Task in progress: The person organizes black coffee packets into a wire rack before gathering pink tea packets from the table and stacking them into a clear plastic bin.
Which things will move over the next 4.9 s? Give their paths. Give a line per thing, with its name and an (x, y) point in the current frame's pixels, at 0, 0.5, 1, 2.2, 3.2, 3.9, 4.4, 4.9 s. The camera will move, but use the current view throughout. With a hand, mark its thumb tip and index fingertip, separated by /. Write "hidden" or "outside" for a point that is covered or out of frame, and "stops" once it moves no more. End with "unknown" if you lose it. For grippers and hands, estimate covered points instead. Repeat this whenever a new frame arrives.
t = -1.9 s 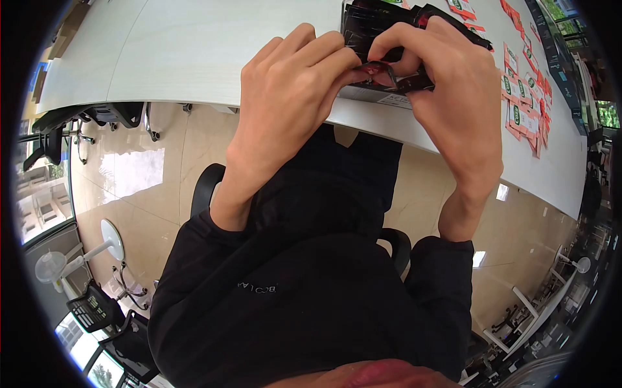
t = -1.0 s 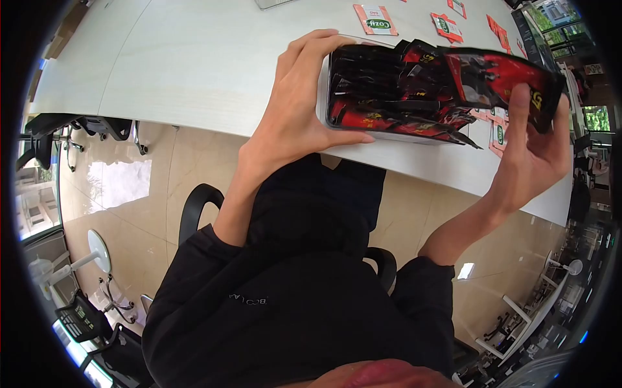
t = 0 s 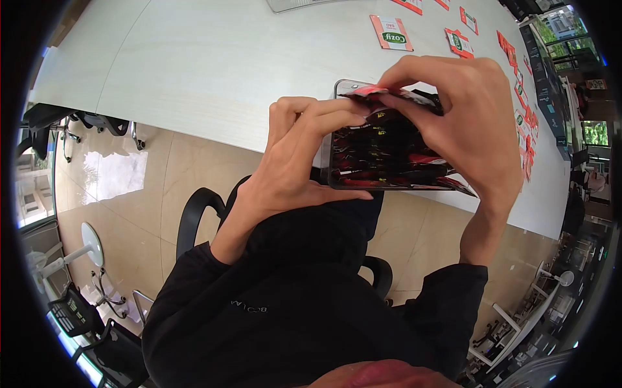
black and red coffee packet: hidden hidden hidden (432, 142) (489, 122) (481, 169) (444, 165) (447, 163)
left hand: (359, 186)/(361, 118) (353, 91)/(356, 76) (349, 94)/(356, 77) (403, 200)/(428, 171) (387, 159)/(407, 157) (418, 203)/(426, 204) (428, 188)/(444, 187) (425, 188)/(422, 181)
right hand: (400, 101)/(396, 84) (397, 95)/(395, 83) (404, 100)/(398, 86) (458, 149)/(458, 135) (496, 129)/(506, 122) (488, 173)/(489, 159) (453, 175)/(449, 155) (453, 169)/(456, 154)

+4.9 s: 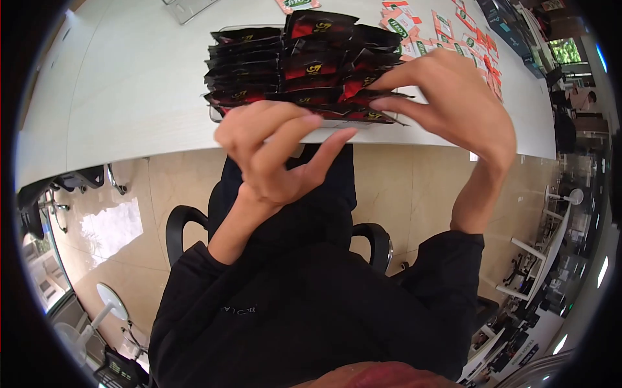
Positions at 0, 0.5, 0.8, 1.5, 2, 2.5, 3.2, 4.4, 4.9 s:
clear bin of black coffee packets: (304, 75) (299, 77) (305, 58) outside outside outside outside stops
black and red coffee packet: (374, 96) (360, 101) (370, 79) hidden hidden hidden hidden hidden hidden
stack of pink Cozy tea packets: hidden hidden hidden hidden (397, 13) (397, 13) (402, 22) (328, 6) (327, 10)
left hand: (350, 128)/(322, 116) (300, 126)/(184, 64) (285, 101)/(222, 45) (291, 21)/outside outside outside (273, 14)/(282, 3) (298, 37)/(296, 22) (288, 40)/(289, 23)
right hand: (386, 101)/(384, 84) (368, 101)/(350, 88) (430, 108)/(413, 61) (356, 25)/outside (376, 4)/outside (330, 36)/(326, 16) (390, 40)/(406, 12) (322, 43)/outside (320, 36)/outside

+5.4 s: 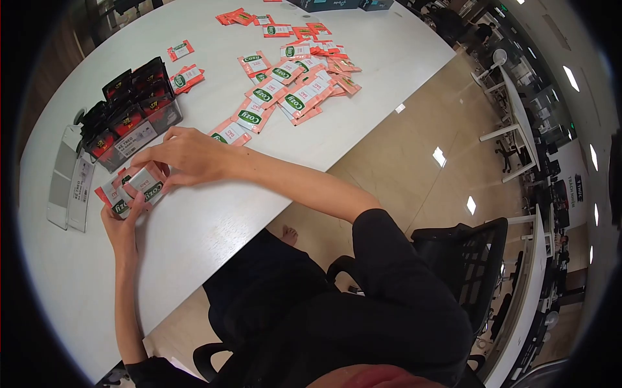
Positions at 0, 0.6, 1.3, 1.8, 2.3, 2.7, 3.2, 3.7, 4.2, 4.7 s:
stack of pink Cozy tea packets: (126, 192) (108, 203) (104, 205) (105, 204) (108, 207) (117, 209) stops
pink Cozy tea packet: (148, 182) (154, 177) (156, 169) (157, 170) (191, 187) (175, 158) (171, 143) (188, 183) (178, 166) (171, 124)
left hand: (137, 194)/(128, 187) (131, 186)/(137, 183) (130, 187)/(126, 180) (117, 187)/(110, 181) (104, 182)/(99, 176) (105, 181)/(101, 175) (109, 181)/(103, 176) (110, 182)/(106, 178) stops
right hand: (164, 195)/(139, 168) (168, 166)/(154, 146) (169, 150)/(152, 149) (170, 151)/(162, 145) (195, 170)/(189, 176) (185, 160)/(188, 153) (180, 136)/(177, 129) (193, 174)/(186, 168) (189, 160)/(190, 154) (180, 134)/(189, 128)

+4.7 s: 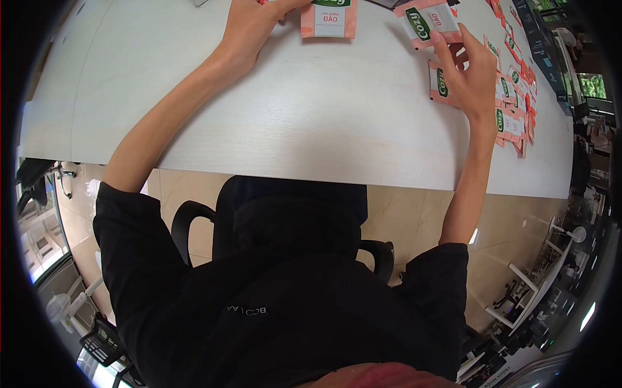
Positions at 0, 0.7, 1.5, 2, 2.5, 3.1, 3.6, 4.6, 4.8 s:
pink Cozy tea packet: (429, 22) (423, 28) (382, 47) (407, 34) (398, 37) (405, 26) (388, 35) (396, 32) (383, 48)
right hand: (431, 39)/(438, 44) (431, 41)/(438, 50) (395, 64)/(398, 51) (418, 48)/(426, 48) (406, 53)/(411, 46) (414, 43)/(421, 28) (400, 53)/(405, 40) (405, 50)/(408, 36) (399, 60)/(404, 43)

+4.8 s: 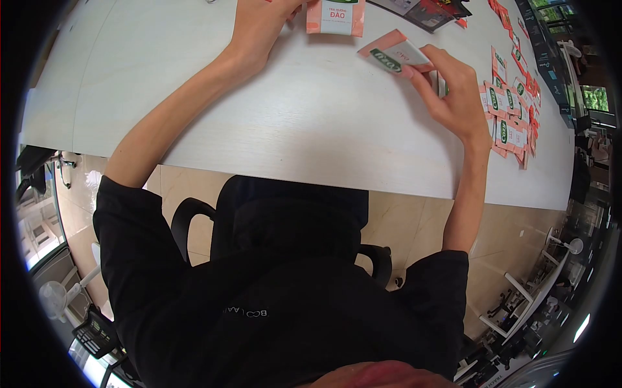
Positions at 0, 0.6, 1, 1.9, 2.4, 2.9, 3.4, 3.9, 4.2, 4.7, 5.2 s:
stack of pink Cozy tea packets: (334, 15) outside outside (334, 10) (348, 3) outside (333, 3) (360, 18) (345, 9) (349, 12) (361, 26)
pink Cozy tea packet: (395, 55) (394, 74) (398, 81) (395, 47) outside outside (380, 23) (364, 20) hidden hidden hidden
pink Cozy tea packet: (450, 89) (450, 89) (450, 89) (450, 89) (450, 89) (450, 89) (452, 91) (453, 93) (453, 94) (395, 22) (368, 25)
left hand: outside outside outside (354, 2)/outside (360, 30)/outside outside outside (352, 39)/(353, 14) (336, 20)/(330, 6) (342, 27)/outside (359, 49)/(357, 14)
right hand: (410, 68)/(415, 52) (410, 81)/(402, 67) (414, 84)/(406, 71) (429, 39)/(407, 15) (373, 15)/outside (424, 7)/outside (391, 24)/outside (380, 17)/outside (452, 96)/(448, 61) (404, 30)/(415, 22) (387, 31)/(400, 24)

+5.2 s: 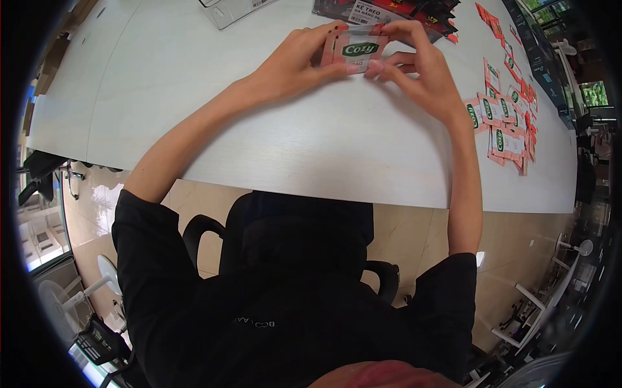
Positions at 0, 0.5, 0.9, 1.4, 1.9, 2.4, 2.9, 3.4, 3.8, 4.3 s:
stack of pink Cozy tea packets: (356, 50) (345, 41) (345, 41) (347, 43) (347, 52) (364, 54) (372, 58) (363, 51) (363, 56) (358, 57)
pair of pink Cozy tea packets: (482, 112) (479, 112) (447, 102) (389, 54) (383, 57) (377, 62) (393, 58) hidden hidden hidden
left hand: (355, 72)/(352, 40) (345, 59)/(337, 31) (347, 58)/(339, 28) (352, 69)/(342, 41) (359, 81)/(351, 44) (359, 78)/(353, 42) (356, 86)/(347, 40) (352, 81)/(353, 34) (349, 71)/(351, 43) (352, 81)/(345, 53)
right hand: (379, 54)/(390, 46) (476, 115)/(481, 89) (439, 97)/(447, 82) (386, 42)/(404, 45) (381, 42)/(400, 50) (370, 68)/(392, 60) (374, 71)/(395, 49) (372, 70)/(385, 36) (371, 74)/(374, 44) (371, 71)/(372, 48)

